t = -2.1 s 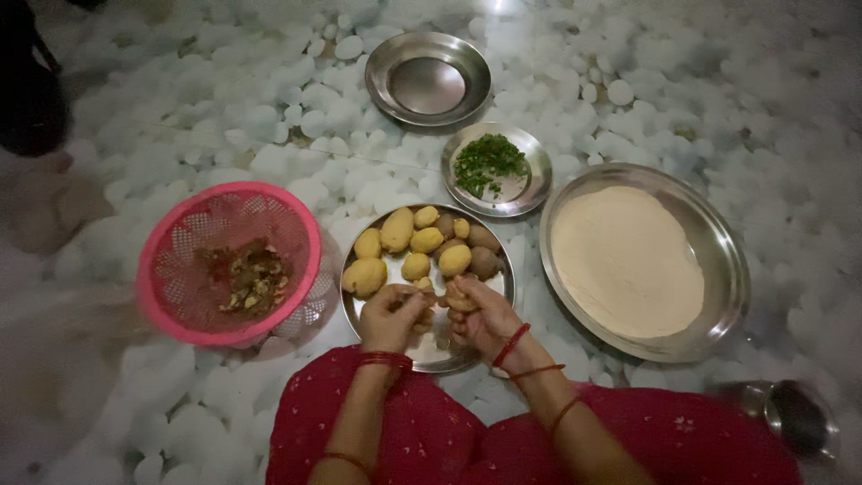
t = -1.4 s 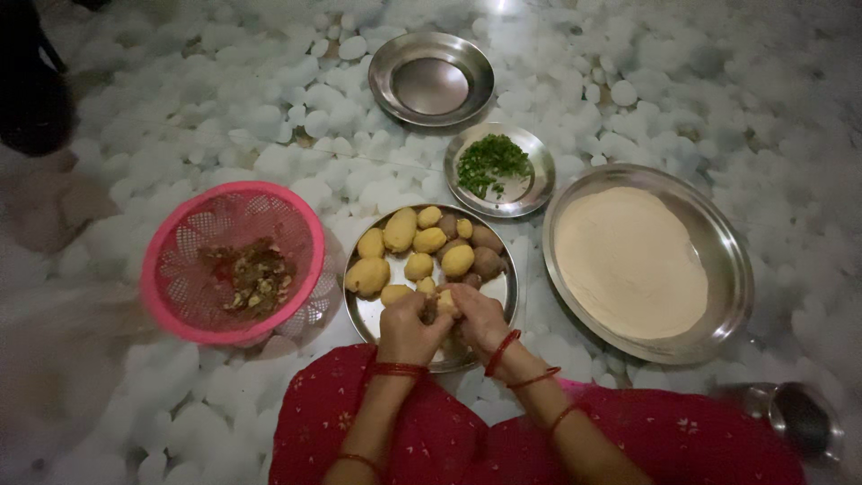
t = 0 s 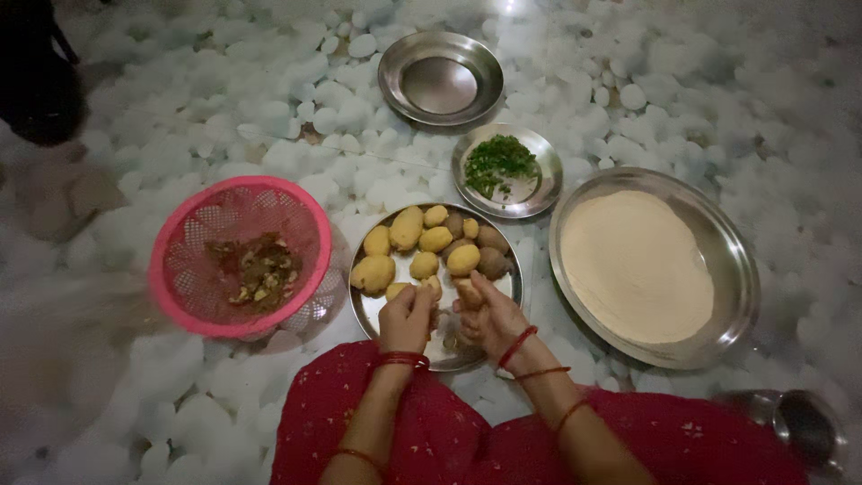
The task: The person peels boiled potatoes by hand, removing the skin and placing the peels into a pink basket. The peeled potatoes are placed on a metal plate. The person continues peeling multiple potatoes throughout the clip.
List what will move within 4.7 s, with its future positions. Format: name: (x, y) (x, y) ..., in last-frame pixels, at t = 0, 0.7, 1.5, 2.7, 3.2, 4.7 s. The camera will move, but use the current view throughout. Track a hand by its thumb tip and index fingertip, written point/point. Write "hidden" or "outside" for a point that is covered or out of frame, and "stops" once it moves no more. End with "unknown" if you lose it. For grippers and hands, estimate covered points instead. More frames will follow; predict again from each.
small boiled potato: (467, 291) (461, 310) (466, 305) (442, 309) stops
round boiled potato: hidden hidden hidden (485, 320) (485, 320) (455, 306)
handful of potato peels: (430, 299) (432, 311) (439, 314) (246, 263) (262, 279) hidden
left hand: (434, 289)/(430, 308) (449, 306)/(440, 306) (457, 314)/(445, 303) (261, 255)/(265, 246) (248, 244)/(218, 232) (415, 237)/(404, 237)
right hand: (475, 273)/(457, 285) (458, 284)/(453, 304) (467, 279)/(464, 307) (466, 288)/(471, 287) (493, 280)/(495, 276) (459, 298)/(452, 275)

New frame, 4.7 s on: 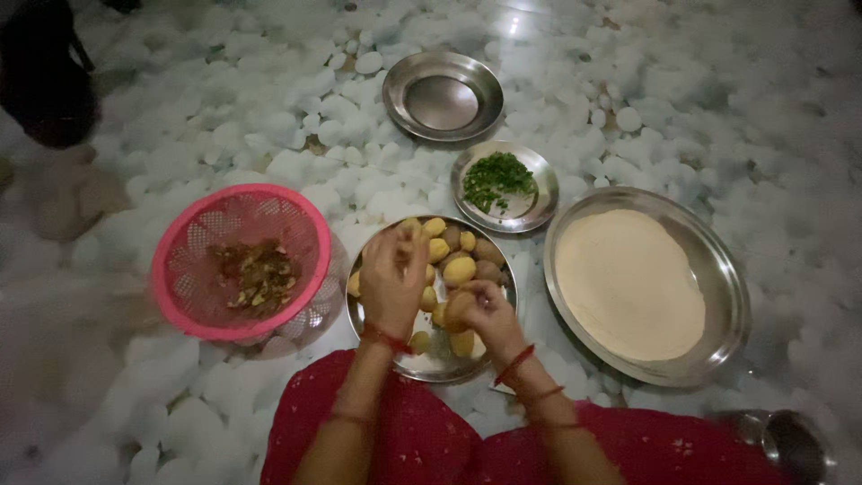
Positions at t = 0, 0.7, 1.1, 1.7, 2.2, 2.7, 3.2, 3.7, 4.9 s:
round boiled potato: (458, 313) (466, 305) (467, 315) (466, 309) (467, 315) (466, 311) (476, 304) (462, 305) (464, 302)
handful of potato peels: hidden hidden hidden (442, 315) (434, 307) (431, 308) (414, 299) (438, 311) (437, 313)
left hand: (422, 243)/(411, 242) (475, 322)/(461, 316) (460, 310)/(451, 311) (462, 316)/(447, 313) (453, 303)/(445, 308) (427, 293)/(434, 304) (434, 293)/(429, 294) (459, 317)/(440, 311) (455, 311)/(443, 311)
right hand: (462, 305)/(456, 282) (472, 287)/(461, 280) (475, 292)/(464, 289) (475, 286)/(465, 293) (474, 282)/(456, 298) (481, 281)/(458, 294) (486, 276)/(462, 284) (472, 286)/(455, 288) (476, 283)/(461, 286)

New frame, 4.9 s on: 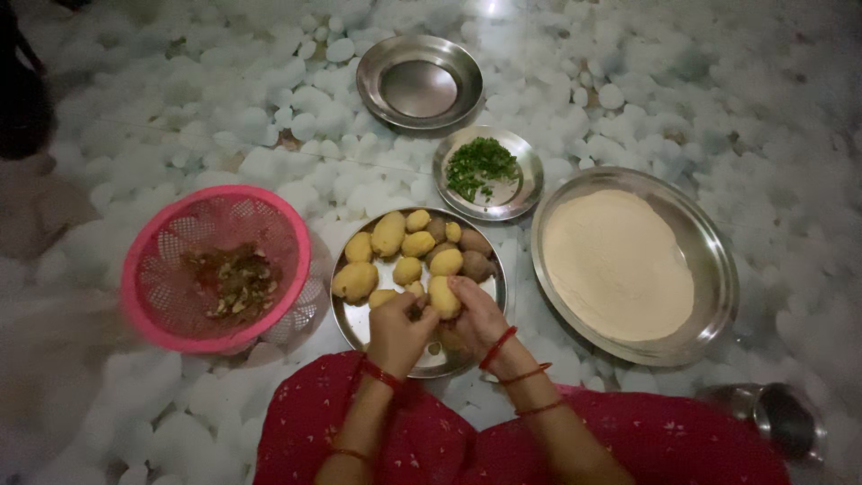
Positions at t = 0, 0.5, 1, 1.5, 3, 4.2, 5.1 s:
round boiled potato: (444, 296) (458, 289) (442, 303) (456, 295) (452, 298) (450, 309) (462, 297)
handful of potato peels: (416, 310) (405, 308) (412, 306) (417, 310) (433, 314) (415, 309) (309, 281)
left hand: (434, 307)/(422, 307) (398, 288)/(406, 295) (434, 308)/(425, 300) (414, 293)/(420, 299) (455, 320)/(433, 312) (417, 297)/(415, 297) (294, 254)/(309, 258)
right hand: (455, 276)/(440, 280) (473, 265)/(447, 284) (445, 281)/(431, 287) (468, 272)/(441, 281) (457, 281)/(437, 291) (450, 277)/(442, 291) (461, 273)/(460, 278)

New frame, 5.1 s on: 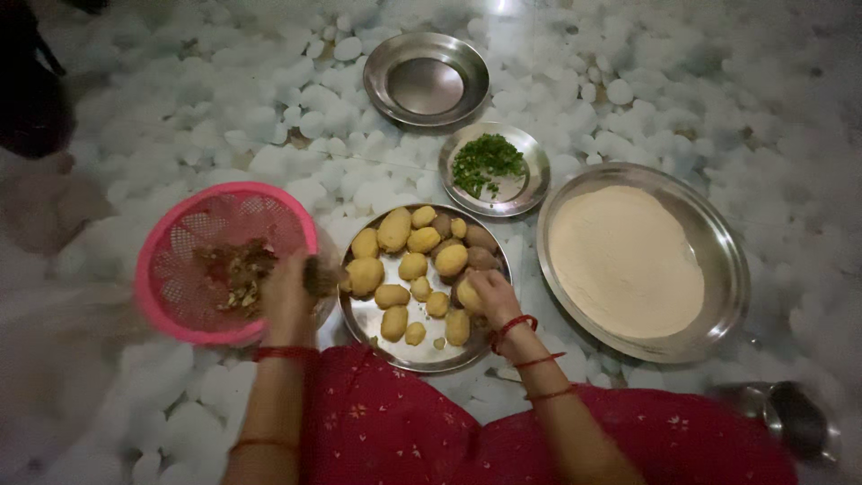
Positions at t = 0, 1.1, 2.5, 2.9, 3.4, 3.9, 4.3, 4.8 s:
round boiled potato: (470, 294) (431, 318) (430, 330) (430, 330) hidden hidden hidden hidden
oval boiled potato: hidden (467, 285) (486, 270) (484, 290) (471, 284) (468, 287) (468, 284) (466, 291)
handful of potato peels: (321, 278) (247, 271) hidden hidden hidden hidden hidden hidden
left hand: (306, 251)/(320, 255) (225, 257)/(217, 247) (392, 252)/(395, 244) (427, 280)/(422, 273) (465, 303)/(450, 301) (439, 285)/(436, 285) (457, 291)/(450, 293) (429, 284)/(433, 289)
right hand: (470, 270)/(469, 276) (434, 320)/(444, 300) (494, 271)/(488, 258) (495, 277)/(478, 278) (473, 279)/(471, 272) (478, 274)/(458, 267) stops

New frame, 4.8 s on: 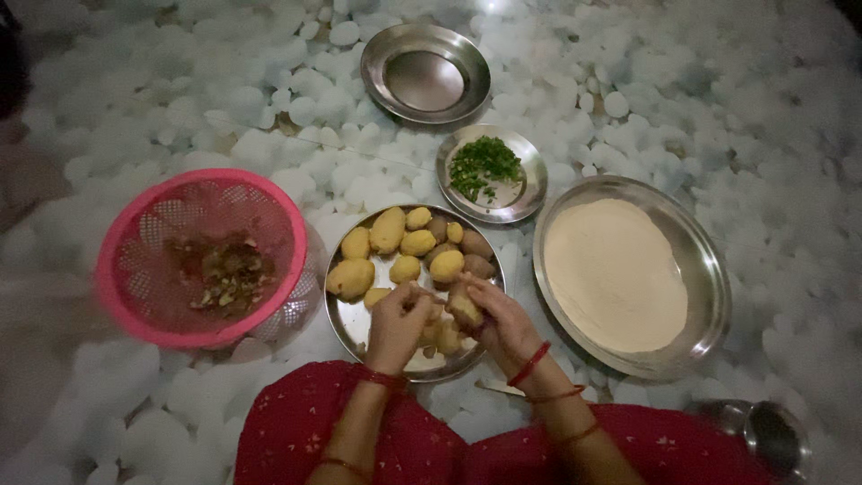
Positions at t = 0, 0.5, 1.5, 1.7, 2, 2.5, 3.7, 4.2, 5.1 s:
oval boiled potato: (465, 304) (460, 301) (454, 308) (454, 310) (464, 323) (457, 308) (464, 319) (469, 314) (464, 309)
handful of potato peels: (424, 307) (432, 316) (430, 321) (425, 320) (432, 324) (436, 329) (441, 325) (417, 308) (295, 280)
left hand: (427, 294)/(430, 300) (425, 294)/(435, 306) (447, 317)/(435, 318) (438, 318)/(435, 319) (430, 317)/(433, 313) (454, 328)/(440, 325) (454, 324)/(445, 312) (415, 302)/(421, 295) (314, 261)/(315, 255)
right hand: (476, 288)/(457, 277) (477, 289)/(463, 279) (454, 309)/(454, 283) (466, 300)/(459, 284) (466, 298)/(450, 293) (464, 299)/(459, 290) (461, 302)/(453, 306) (477, 298)/(469, 295) (468, 308)/(468, 287)

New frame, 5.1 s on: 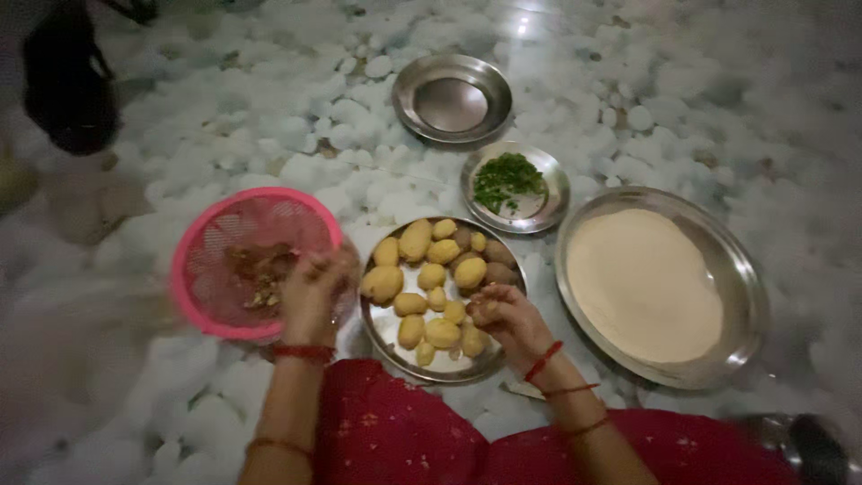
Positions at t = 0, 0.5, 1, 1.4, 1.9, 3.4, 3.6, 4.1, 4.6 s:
oval boiled potato: (482, 310) (483, 312) (481, 311) (481, 308) (473, 309) (477, 311) (478, 312) (479, 314) (508, 307)
handful of potato peels: (327, 273) (252, 263) (275, 272) stops
left hand: (345, 265)/(346, 260) (256, 242)/(244, 228) (259, 256)/(239, 229) (248, 245)/(233, 227) (369, 267)/(363, 259) (454, 311)/(446, 317) (479, 331)/(465, 319) (486, 317)/(463, 323) (421, 297)/(427, 289)
right hand: (486, 308)/(486, 289) (485, 307)/(483, 291) (486, 311)/(482, 289) (482, 311)/(485, 288) (475, 313)/(468, 287) (486, 290)/(473, 294) (488, 291)/(475, 292) (484, 293)/(476, 291) (510, 283)/(499, 295)

